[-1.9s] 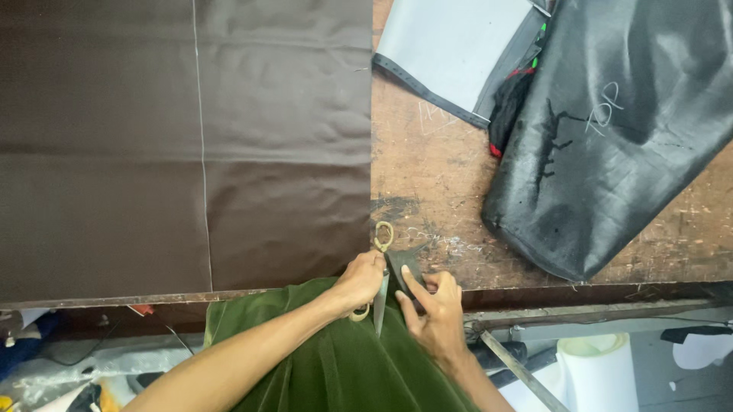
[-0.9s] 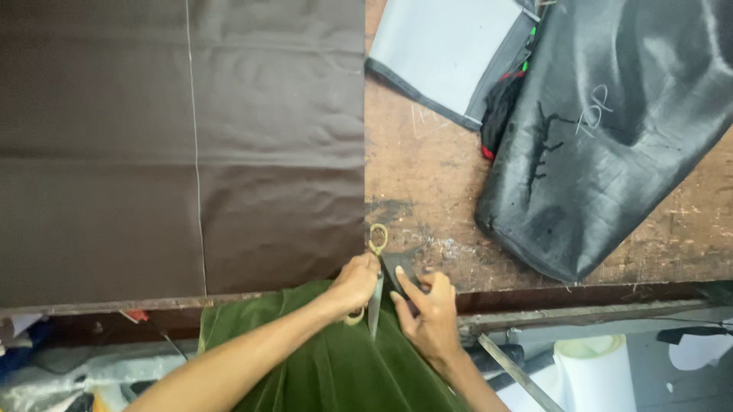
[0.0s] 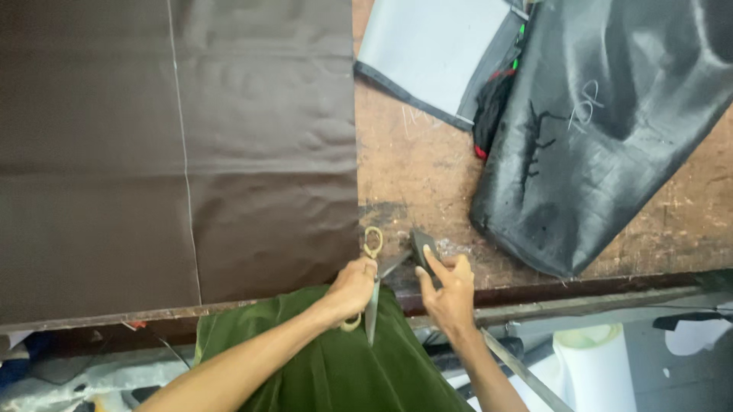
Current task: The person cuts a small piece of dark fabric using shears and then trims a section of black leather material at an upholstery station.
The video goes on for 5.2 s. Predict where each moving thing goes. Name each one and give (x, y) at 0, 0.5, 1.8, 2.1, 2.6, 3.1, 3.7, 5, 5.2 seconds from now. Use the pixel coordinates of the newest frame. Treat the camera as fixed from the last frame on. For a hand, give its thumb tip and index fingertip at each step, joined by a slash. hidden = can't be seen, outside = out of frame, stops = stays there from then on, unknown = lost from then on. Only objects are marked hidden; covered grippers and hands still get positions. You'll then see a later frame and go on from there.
dark sharpening stone: (425, 251) (425, 253) (416, 256) (401, 269) (402, 268) (407, 266) (417, 261) (426, 247) (414, 261)

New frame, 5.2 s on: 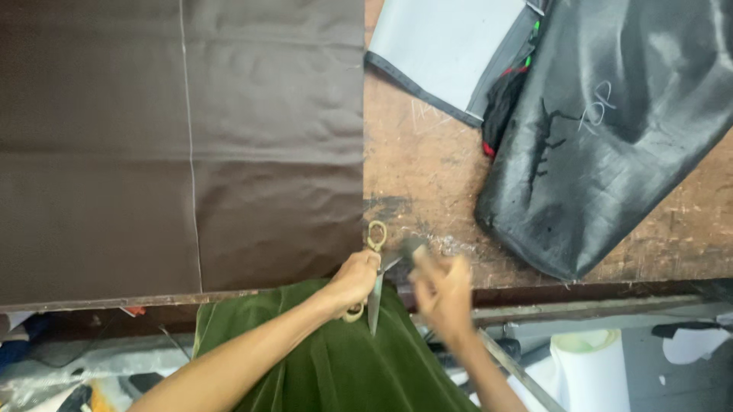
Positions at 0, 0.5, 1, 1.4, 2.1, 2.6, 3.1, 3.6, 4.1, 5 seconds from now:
metal shears with tan handles: (379, 272) (379, 271) (377, 273) (376, 266) (379, 269) (378, 269) (378, 268) (389, 247) (402, 247) (388, 296)
dark sharpening stone: (418, 254) (418, 251) (409, 257) (422, 239) (429, 241) (429, 241) (408, 258) (449, 256) (458, 262) (458, 262)
left hand: (374, 250)/(377, 268) (372, 251)/(378, 269) (373, 250)/(377, 268) (374, 252)/(380, 268) (374, 251)/(380, 265) (373, 252)/(380, 265) (373, 251)/(381, 267) (387, 231)/(394, 247) (395, 235)/(408, 241) (379, 296)/(396, 289)
right hand: (410, 276)/(411, 250) (412, 272)/(416, 248) (409, 274)/(412, 249) (413, 274)/(414, 248) (416, 276)/(413, 250) (414, 273)/(412, 247) (407, 281)/(415, 253) (433, 271)/(474, 240) (416, 302)/(406, 273) (457, 266)/(451, 226)

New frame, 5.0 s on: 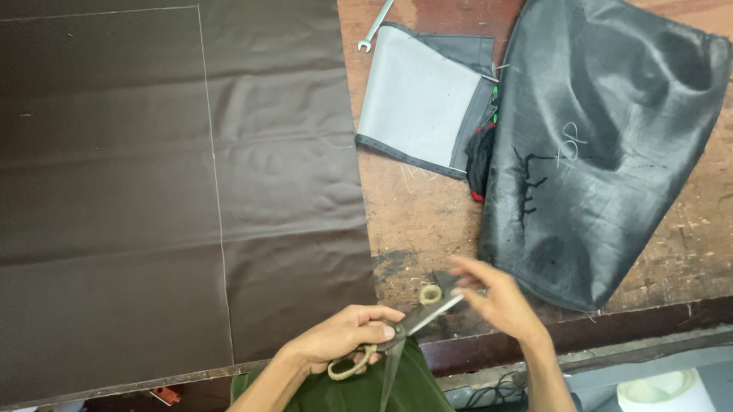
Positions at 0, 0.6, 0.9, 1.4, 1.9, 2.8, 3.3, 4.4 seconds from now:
metal shears with tan handles: (400, 332) (394, 294) (397, 310) stops
dark sharpening stone: (448, 285) (447, 278) (463, 280) (432, 287) (419, 286) (424, 281) (422, 276) (414, 292)
left hand: (391, 332)/(407, 325) (394, 291)/(400, 294) (398, 300)/(403, 308) (400, 302)/(400, 314) (400, 299)/(398, 317) stops
right hand: (460, 297)/(447, 262) (444, 293)/(459, 266) (481, 288)/(467, 277) (445, 309)/(442, 281) (430, 306)/(425, 281) (431, 301)/(427, 279) (432, 302)/(425, 280) (431, 306)/(423, 286)

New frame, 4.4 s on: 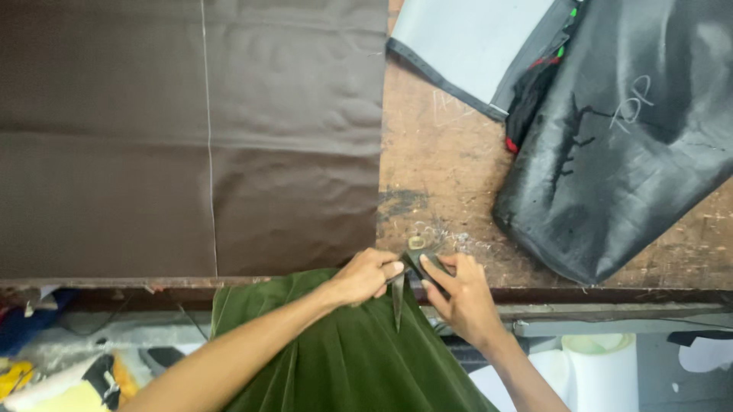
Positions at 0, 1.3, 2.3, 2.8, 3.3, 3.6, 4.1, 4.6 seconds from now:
dark sharpening stone: (425, 267) (433, 260) (435, 261) (435, 260) (427, 265) (436, 256) stops
left hand: (399, 265)/(392, 282) (398, 268)/(396, 282) (399, 270)/(404, 273) (398, 269)/(400, 281) (402, 265)/(397, 284) (398, 265)/(399, 276) (399, 264)/(396, 282) (399, 266)/(402, 276)

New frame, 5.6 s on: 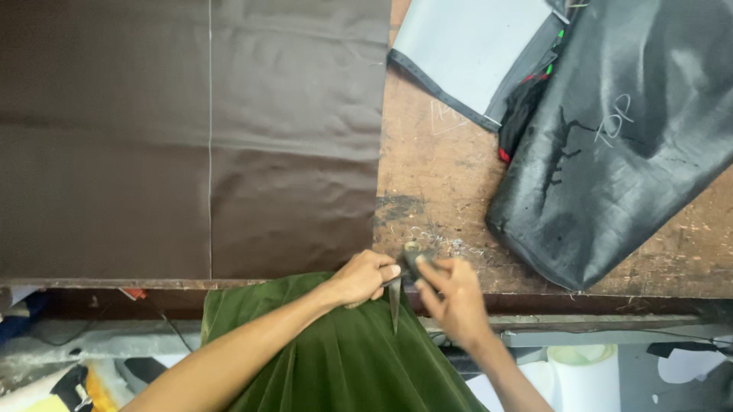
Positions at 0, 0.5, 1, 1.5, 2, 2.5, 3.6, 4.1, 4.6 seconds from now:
dark sharpening stone: (420, 265) (415, 272) (417, 268) (424, 258) (431, 251) (433, 248) (436, 247) (426, 257) (421, 263)

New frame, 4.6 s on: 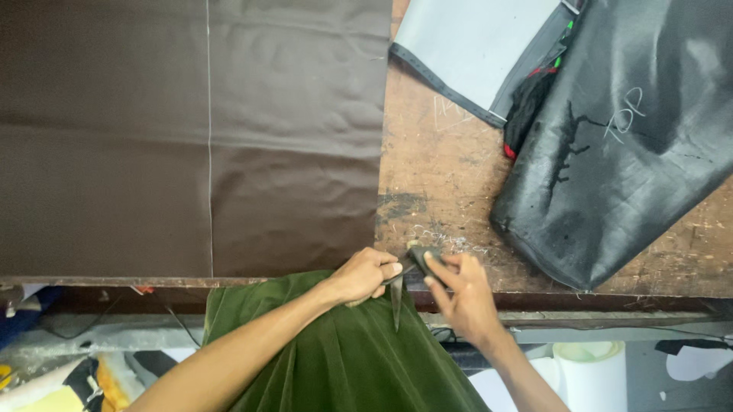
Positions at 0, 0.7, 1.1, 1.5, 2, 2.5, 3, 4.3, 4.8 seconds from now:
metal shears with tan handles: (396, 275) (393, 273) (395, 275) (393, 268) (393, 273) (392, 271) (393, 270) (400, 236) (420, 242)
dark sharpening stone: (426, 262) (434, 251) (418, 266) (435, 246) (440, 248) (438, 248) (441, 245) (461, 257) (474, 243)
left hand: (396, 263)/(399, 277) (396, 264)/(398, 276) (397, 264)/(397, 278) (394, 259)/(391, 276) (397, 262)/(393, 281) (395, 261)/(393, 278) (396, 260)/(393, 276) (391, 229)/(418, 234) (410, 237)/(433, 240)
right hand: (433, 272)/(430, 249) (433, 272)/(432, 247) (425, 279)/(423, 253) (431, 269)/(432, 246) (432, 274)/(431, 252) (431, 274)/(431, 251) (434, 272)/(430, 251) (449, 272)/(492, 243) (458, 251)/(471, 242)

